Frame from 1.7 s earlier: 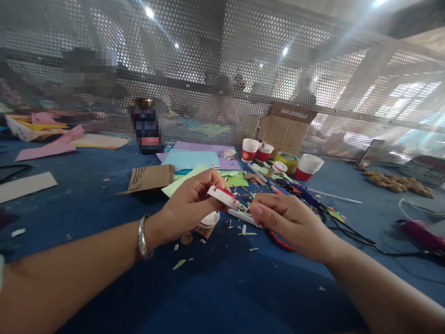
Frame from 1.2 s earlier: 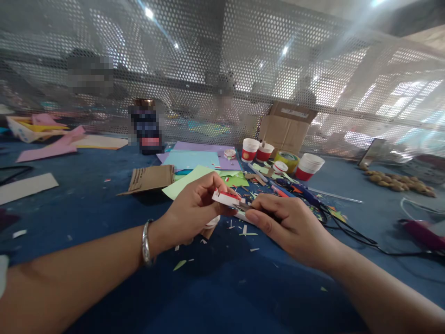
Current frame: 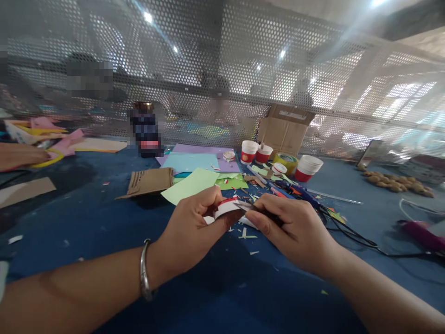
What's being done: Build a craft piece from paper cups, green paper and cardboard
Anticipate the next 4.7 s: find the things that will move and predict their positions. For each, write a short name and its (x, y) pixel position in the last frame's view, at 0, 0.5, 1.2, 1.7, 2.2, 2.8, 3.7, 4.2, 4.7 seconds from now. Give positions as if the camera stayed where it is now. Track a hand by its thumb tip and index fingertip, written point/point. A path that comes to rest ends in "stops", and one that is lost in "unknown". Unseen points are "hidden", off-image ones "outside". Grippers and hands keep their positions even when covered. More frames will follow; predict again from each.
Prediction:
red and white paper cup base: (227, 208) (228, 207) (228, 209) (230, 210) (230, 211) (230, 212) (230, 222) (236, 209) (231, 208)
red-handled scissors: (260, 212) (260, 211) (262, 214) (262, 214) (262, 216) (262, 215) (271, 220) (274, 215) (273, 215)
left hand: (241, 209)/(221, 222) (245, 210)/(221, 221) (243, 214)/(228, 222) (248, 218)/(225, 224) (246, 220)/(228, 225) (246, 226)/(230, 223) (236, 225)/(235, 223) (237, 218)/(232, 213) (234, 213)/(233, 210)
right hand: (249, 214)/(266, 228) (249, 215)/(266, 228) (249, 219)/(263, 226) (250, 221)/(263, 225) (251, 224)/(266, 229) (252, 218)/(269, 228) (243, 223)/(252, 224) (251, 204)/(252, 209) (250, 208)/(248, 209)

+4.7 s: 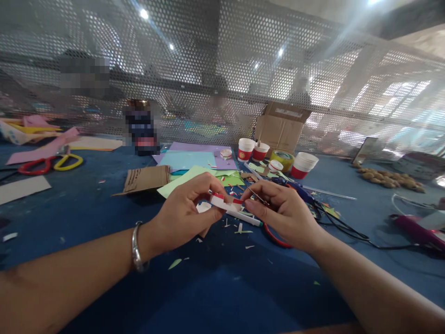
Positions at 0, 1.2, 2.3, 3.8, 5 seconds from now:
red and white paper cup base: (225, 202) (223, 182) (226, 187) (232, 209) (238, 212)
red and white paper cup base: (204, 209) (204, 209) (204, 209) (204, 209) (235, 212)
red-handled scissors: (266, 209) (264, 214) (252, 204) (261, 204) (259, 202)
left hand: (228, 207)/(227, 204) (229, 191)/(224, 167) (231, 202)/(229, 174) (202, 208)/(193, 210) (245, 219)/(239, 199)
right hand: (243, 202)/(242, 204) (243, 200)/(244, 208) (238, 206)/(253, 220) (242, 203)/(248, 209) (248, 204)/(256, 209)

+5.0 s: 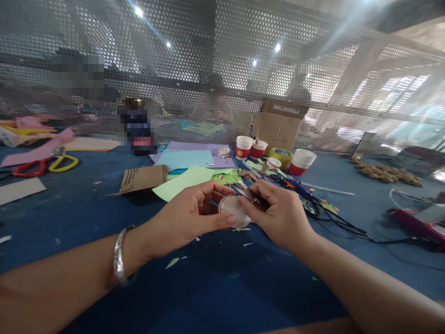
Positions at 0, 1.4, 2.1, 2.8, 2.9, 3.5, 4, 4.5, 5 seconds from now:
red and white paper cup base: (235, 210) (227, 199) (228, 197) (232, 198) (233, 199) (234, 198) (234, 200) stops
red and white paper cup base: (230, 210) (221, 197) (216, 169) (223, 195) (224, 196) (225, 196) (225, 198) stops
left hand: (241, 217)/(236, 197) (237, 218)/(231, 193) (220, 173)/(216, 160) (236, 212)/(234, 183) (237, 215)/(235, 185) (238, 209)/(234, 184) (228, 201)/(233, 185) (226, 196)/(230, 188) (236, 209)/(232, 195)
right hand: (245, 202)/(253, 207) (234, 207)/(237, 212) (236, 211)/(236, 210) (242, 192)/(246, 194) (243, 193)/(247, 195) (245, 194)/(249, 197) (245, 195)/(250, 197) (244, 196)/(248, 198) (246, 199)/(247, 200)

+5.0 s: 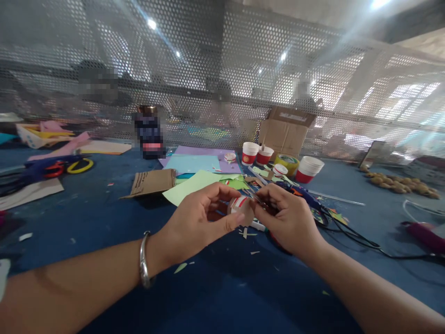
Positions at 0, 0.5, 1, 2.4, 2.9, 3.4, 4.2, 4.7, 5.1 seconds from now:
red and white paper cup base: (243, 210) (237, 206) (236, 210) (232, 202) (243, 205) (228, 189) (229, 196) (229, 198) (228, 200)
red and white paper cup base: (236, 206) (233, 202) (234, 206) (228, 198) (237, 204) (224, 189) (225, 196) (225, 198) (225, 200)
red-handled scissors: (267, 206) (265, 206) (267, 211) (264, 207) (272, 210) (260, 206) (255, 214) (256, 216) (253, 216)
left hand: (246, 216)/(242, 201) (234, 214)/(236, 185) (237, 203)/(236, 184) (234, 204)/(232, 200) (246, 214)/(241, 205) (236, 205)/(231, 175) (236, 215)/(233, 186) (236, 217)/(234, 189) (236, 220)/(233, 191)
right hand: (255, 206)/(255, 206) (248, 204)/(253, 204) (244, 208)/(244, 205) (247, 205)/(248, 200) (255, 197)/(252, 198) (244, 208)/(245, 209) (241, 215)/(245, 223) (242, 218)/(249, 229) (240, 218)/(247, 229)

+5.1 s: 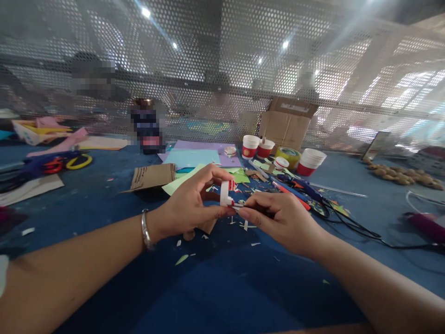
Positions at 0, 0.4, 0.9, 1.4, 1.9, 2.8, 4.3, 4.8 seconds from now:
red and white paper cup base: (227, 193) (228, 194) (223, 192) (227, 194) (228, 207) (230, 217) (231, 223) (227, 203)
red and white paper cup base: (224, 193) (224, 194) (220, 192) (225, 192) (227, 202) (229, 209) (231, 220) (227, 200)
red-handled scissors: (253, 209) (255, 211) (255, 210) (262, 200) (262, 203) (256, 211) (257, 213) (261, 207)
left hand: (235, 213)/(232, 183) (235, 215)/(234, 186) (227, 205)/(233, 185) (235, 206)/(246, 186) (232, 210)/(238, 214) (234, 222)/(235, 226) (237, 228)/(228, 242) (238, 208)/(226, 222)
right hand: (239, 211)/(247, 221) (241, 213)/(254, 226) (238, 210)/(251, 222) (247, 204)/(255, 203) (248, 210)/(254, 204) (248, 218)/(251, 213) (241, 219)/(244, 225) (244, 213)/(253, 223)

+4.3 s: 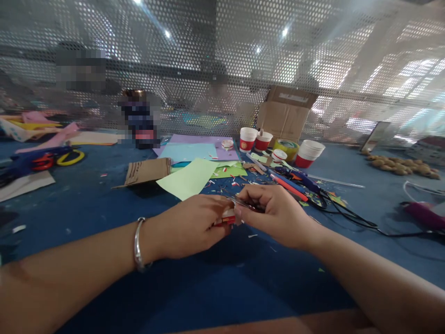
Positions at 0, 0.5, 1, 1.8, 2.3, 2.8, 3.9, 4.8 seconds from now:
red and white paper cup base: (227, 216) (222, 196) (222, 195) (219, 202) (222, 201) (223, 198) (222, 206) (223, 207)
red and white paper cup base: (227, 213) (222, 193) (221, 192) (219, 198) (221, 198) (222, 194) (221, 203) (222, 205)
red-handled scissors: (253, 206) (257, 200) (262, 197) (257, 201) (256, 204) (259, 191) (257, 196) (253, 198)
left hand: (233, 221)/(223, 235) (233, 201)/(222, 216) (233, 199)/(235, 192) (229, 205)/(238, 193) (230, 207)/(232, 208) (236, 197)/(230, 205) (232, 197)/(230, 215) (232, 199)/(232, 217)
right hand: (236, 212)/(240, 218) (239, 206)/(249, 215) (235, 202)/(244, 198) (235, 210)/(249, 207) (237, 207)/(253, 214) (239, 187)/(251, 200) (238, 197)/(251, 209) (240, 196)/(250, 212)

